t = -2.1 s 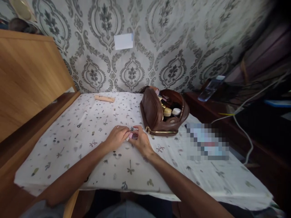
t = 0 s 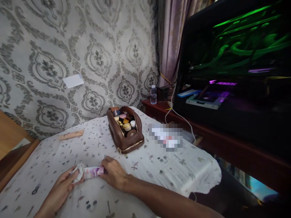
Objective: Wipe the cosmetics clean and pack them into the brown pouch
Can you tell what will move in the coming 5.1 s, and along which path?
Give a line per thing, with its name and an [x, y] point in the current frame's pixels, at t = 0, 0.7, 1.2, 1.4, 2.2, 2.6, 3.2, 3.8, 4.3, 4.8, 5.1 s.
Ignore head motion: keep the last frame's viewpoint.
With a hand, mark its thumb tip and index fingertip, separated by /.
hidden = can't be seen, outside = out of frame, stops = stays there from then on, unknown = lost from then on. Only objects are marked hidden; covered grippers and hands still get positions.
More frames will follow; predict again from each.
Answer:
pink and white cosmetic tube: [94, 173] [94, 158] [93, 157] [96, 150] [105, 157] [100, 161] [140, 117] [131, 124] [129, 130] [126, 130] [126, 130]
white wipe: [79, 173] [83, 162] [88, 162] [95, 163] [90, 164] [82, 161] [132, 148] [132, 153] [132, 152] [129, 154] [96, 156]
left hand: [82, 170]/[80, 169] [80, 156]/[80, 157] [87, 154]/[88, 157] [96, 158]/[99, 159] [88, 164]/[91, 168] [83, 155]/[90, 161] [127, 151]/[132, 135] [126, 157]/[133, 140] [126, 156]/[130, 134] [122, 159]/[129, 140] [90, 158]/[98, 154]
right hand: [100, 176]/[100, 171] [94, 167]/[100, 160] [92, 168]/[98, 163] [94, 164]/[100, 159] [97, 159]/[98, 159] [90, 171]/[91, 166] [139, 121]/[141, 119] [127, 124]/[131, 124] [126, 128]/[125, 127] [127, 124]/[127, 121] [114, 169]/[114, 176]

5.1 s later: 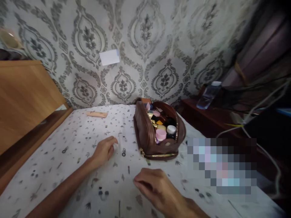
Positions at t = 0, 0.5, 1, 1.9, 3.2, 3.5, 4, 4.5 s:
beige cosmetic tube: [97, 114] hidden hidden [112, 155] [113, 154] [113, 155] [117, 155] [114, 161]
white wipe: [115, 147] hidden hidden [100, 166] [97, 146] [100, 149] [112, 155] [116, 160]
right hand: [137, 180]/[135, 188] [113, 173]/[110, 175] [110, 173]/[111, 160] [121, 171]/[120, 161] [118, 166]/[121, 159] [116, 167]/[121, 162] [116, 166]/[124, 159] [119, 177]/[119, 161]

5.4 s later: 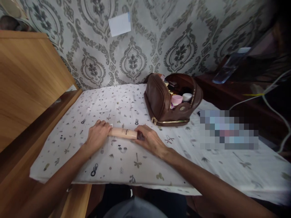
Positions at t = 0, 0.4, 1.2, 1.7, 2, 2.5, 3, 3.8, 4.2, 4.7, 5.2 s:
beige cosmetic tube: [123, 133] [111, 132] [121, 134] [126, 135] [123, 136] [118, 135] [128, 138] [120, 144] [107, 146] [117, 147] [120, 145]
white wipe: [111, 126] [136, 129] [109, 131] [104, 131] [100, 132] [93, 133] [126, 134] [101, 148] [99, 149] [97, 150] hidden
left hand: [110, 127]/[108, 130] [136, 135]/[134, 127] [117, 138]/[110, 131] [127, 138]/[122, 134] [122, 140]/[121, 130] [95, 134]/[96, 127] [128, 139]/[125, 135] [103, 151]/[105, 140] [137, 150]/[133, 135] [102, 154]/[102, 141] [110, 141]/[115, 132]
right hand: [134, 139]/[135, 135] [137, 138]/[136, 135] [134, 135]/[134, 134] [134, 140]/[135, 135] [133, 139]/[135, 135] [134, 139]/[135, 135] [135, 141]/[135, 138] [131, 149]/[130, 142] [130, 150]/[131, 144] [130, 151]/[129, 143] [131, 147]/[129, 139]

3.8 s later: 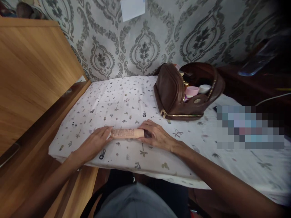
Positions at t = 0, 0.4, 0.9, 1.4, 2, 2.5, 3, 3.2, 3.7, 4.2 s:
beige cosmetic tube: [127, 133] [115, 134] [125, 135] [127, 134] [125, 136] [134, 123] [134, 126] [127, 126] [126, 121] [127, 112]
white wipe: [109, 136] [108, 136] [106, 137] hidden hidden [121, 136] [122, 121] [122, 113] [117, 126] [118, 121]
left hand: [111, 138]/[113, 129] [144, 140]/[140, 125] [110, 141]/[110, 130] [118, 129]/[123, 121] [113, 142]/[110, 138] [128, 137]/[124, 137] [133, 119]/[135, 114] [127, 108]/[122, 120] [112, 104]/[123, 109] [129, 117]/[121, 116]
right hand: [138, 138]/[138, 132] [137, 139]/[138, 134] [137, 140]/[137, 133] [138, 137]/[137, 129] [138, 137]/[136, 131] [130, 122]/[128, 122] [124, 129]/[129, 126] [122, 133]/[126, 128] [123, 132]/[128, 129] [118, 134]/[117, 129]

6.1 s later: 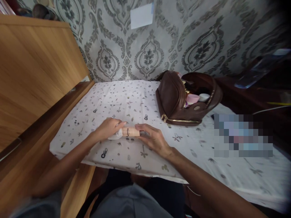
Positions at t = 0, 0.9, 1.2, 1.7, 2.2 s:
beige cosmetic tube: [128, 132] [126, 132] [145, 134] [260, 68] [214, 75]
white wipe: [116, 135] [115, 136] [123, 138] [150, 129] [151, 127]
left hand: [125, 122]/[116, 130] [123, 124]/[113, 132] [144, 123]/[134, 137] [167, 115]/[156, 127] [160, 114]/[153, 125]
right hand: [137, 136]/[135, 130] [132, 137]/[132, 128] [162, 137]/[158, 125] outside [224, 82]/[226, 85]

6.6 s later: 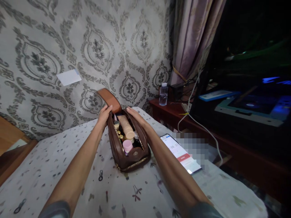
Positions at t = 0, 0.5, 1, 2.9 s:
left hand: [114, 105]/[113, 105] [114, 110]/[117, 107] [115, 117]/[120, 112] unknown
right hand: [126, 108]/[123, 106] [120, 114]/[120, 103] [124, 122]/[118, 113] [130, 143]/[128, 129]

